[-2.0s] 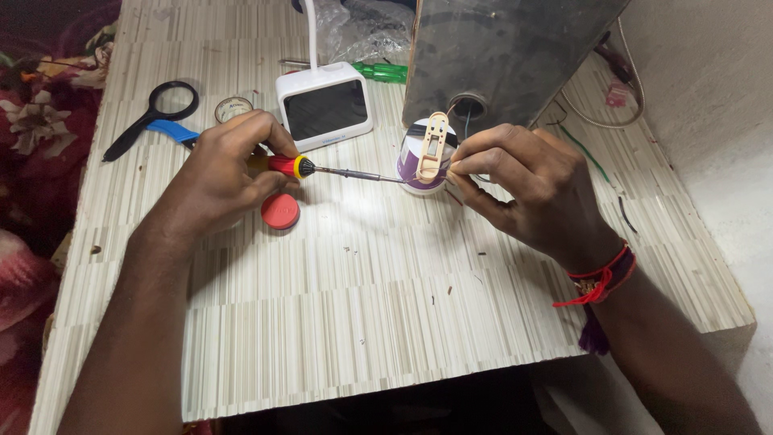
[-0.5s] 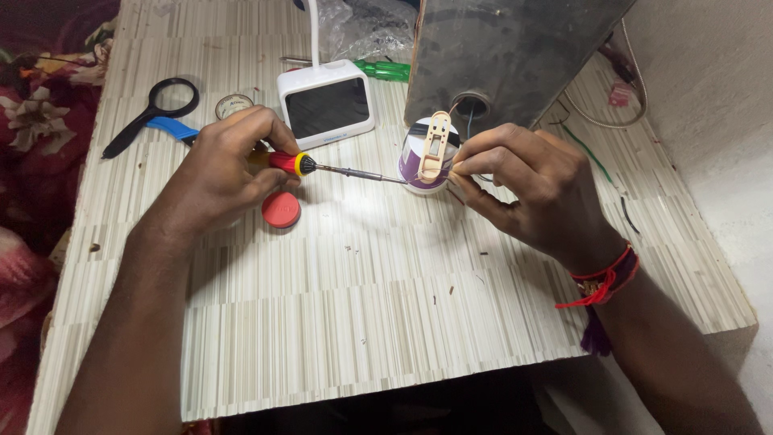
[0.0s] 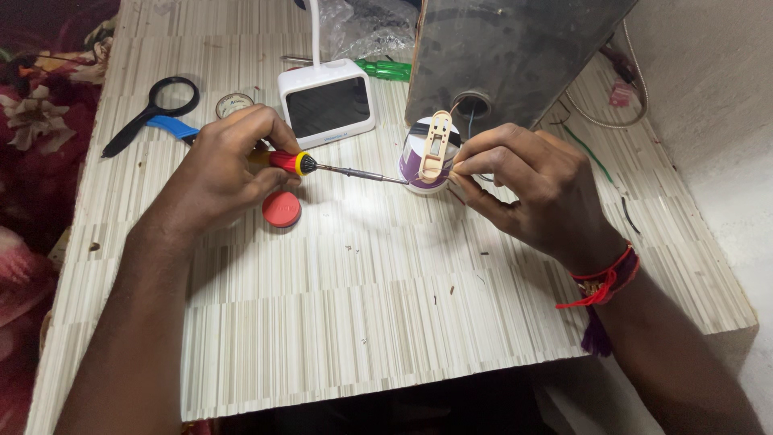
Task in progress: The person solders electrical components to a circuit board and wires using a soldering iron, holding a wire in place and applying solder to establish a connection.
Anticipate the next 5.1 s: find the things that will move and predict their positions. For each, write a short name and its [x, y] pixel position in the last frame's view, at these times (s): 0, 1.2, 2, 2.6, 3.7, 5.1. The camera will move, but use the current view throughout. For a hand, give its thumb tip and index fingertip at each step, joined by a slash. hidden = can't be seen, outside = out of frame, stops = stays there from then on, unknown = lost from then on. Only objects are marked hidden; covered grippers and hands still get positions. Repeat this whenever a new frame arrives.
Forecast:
red and yellow soldering iron: [296, 163] [297, 161] [281, 163] [287, 177] [275, 194] [286, 218]
cream plastic switch housing with wires: [435, 147] [435, 147] [435, 147] [437, 142] [424, 134] [421, 127]
round red lid: [281, 209] [281, 209] [281, 209] [282, 213] [281, 228] hidden
left hand: [291, 170]/[289, 151] [290, 170]/[289, 149] [286, 185]/[297, 156] [303, 197]/[304, 175] [286, 213]/[273, 191] [304, 259]/[281, 216]
right hand: [450, 179]/[469, 174] [454, 176]/[474, 173] [467, 166]/[482, 160] [454, 175]/[471, 164] [432, 184]/[440, 169] [433, 149]/[446, 140]

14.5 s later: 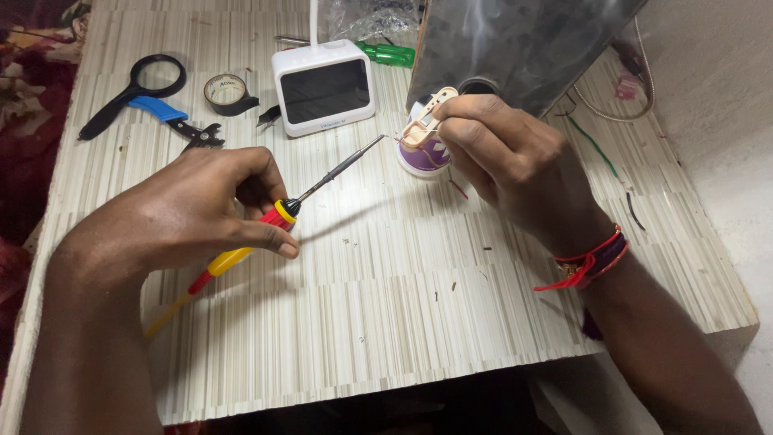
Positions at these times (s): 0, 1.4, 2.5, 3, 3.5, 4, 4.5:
red and yellow soldering iron: [280, 214] [252, 71] [259, 112] stops
left hand: [301, 257]/[272, 213] [227, 70]/[245, 61] [254, 135]/[253, 97] [255, 136]/[253, 100] [256, 139]/[253, 99] [258, 135]/[256, 103] [258, 135]/[257, 105]
right hand: [437, 144]/[450, 130] [435, 113]/[446, 101] [428, 125]/[437, 110] [425, 125]/[441, 113] [427, 126]/[436, 109] [429, 130]/[435, 109] [428, 132]/[435, 111]

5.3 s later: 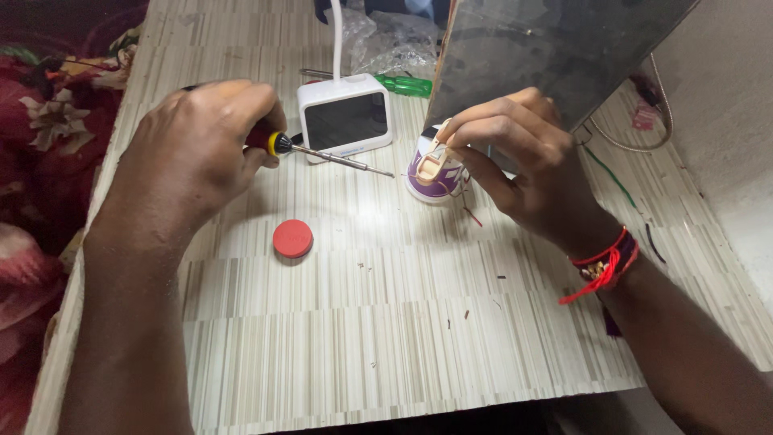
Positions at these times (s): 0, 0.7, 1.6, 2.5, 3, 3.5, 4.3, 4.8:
red and yellow soldering iron: [274, 143] [262, 124] [279, 127] [291, 130] [292, 131] [289, 132] stops
left hand: [269, 153]/[261, 132] [255, 112]/[250, 107] [269, 103]/[262, 116] [267, 111]/[271, 129] [273, 113]/[275, 131] [269, 112]/[270, 128] stops

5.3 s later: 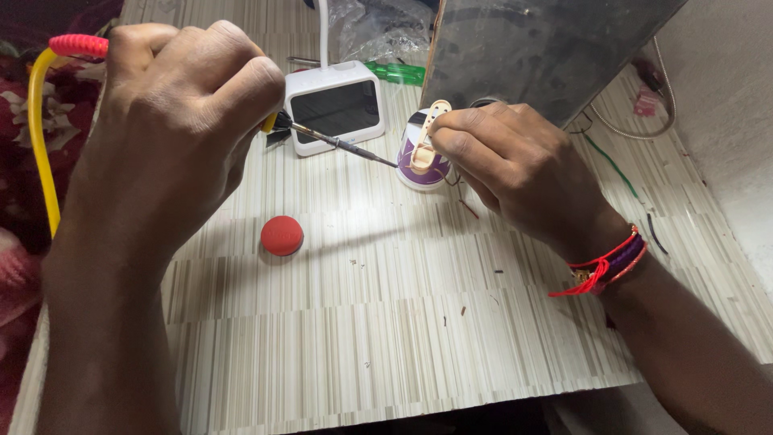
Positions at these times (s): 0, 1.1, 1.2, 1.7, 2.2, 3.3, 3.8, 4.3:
red and yellow soldering iron: [273, 121] [278, 121] [278, 122] [278, 122] [279, 122] [279, 123] [288, 124] [295, 124]
left hand: [254, 101]/[250, 117] [251, 110]/[255, 120] [251, 110]/[255, 120] [250, 111]/[252, 123] [246, 110]/[254, 124] [249, 109]/[259, 121] [260, 118]/[257, 128] [260, 117]/[261, 129]

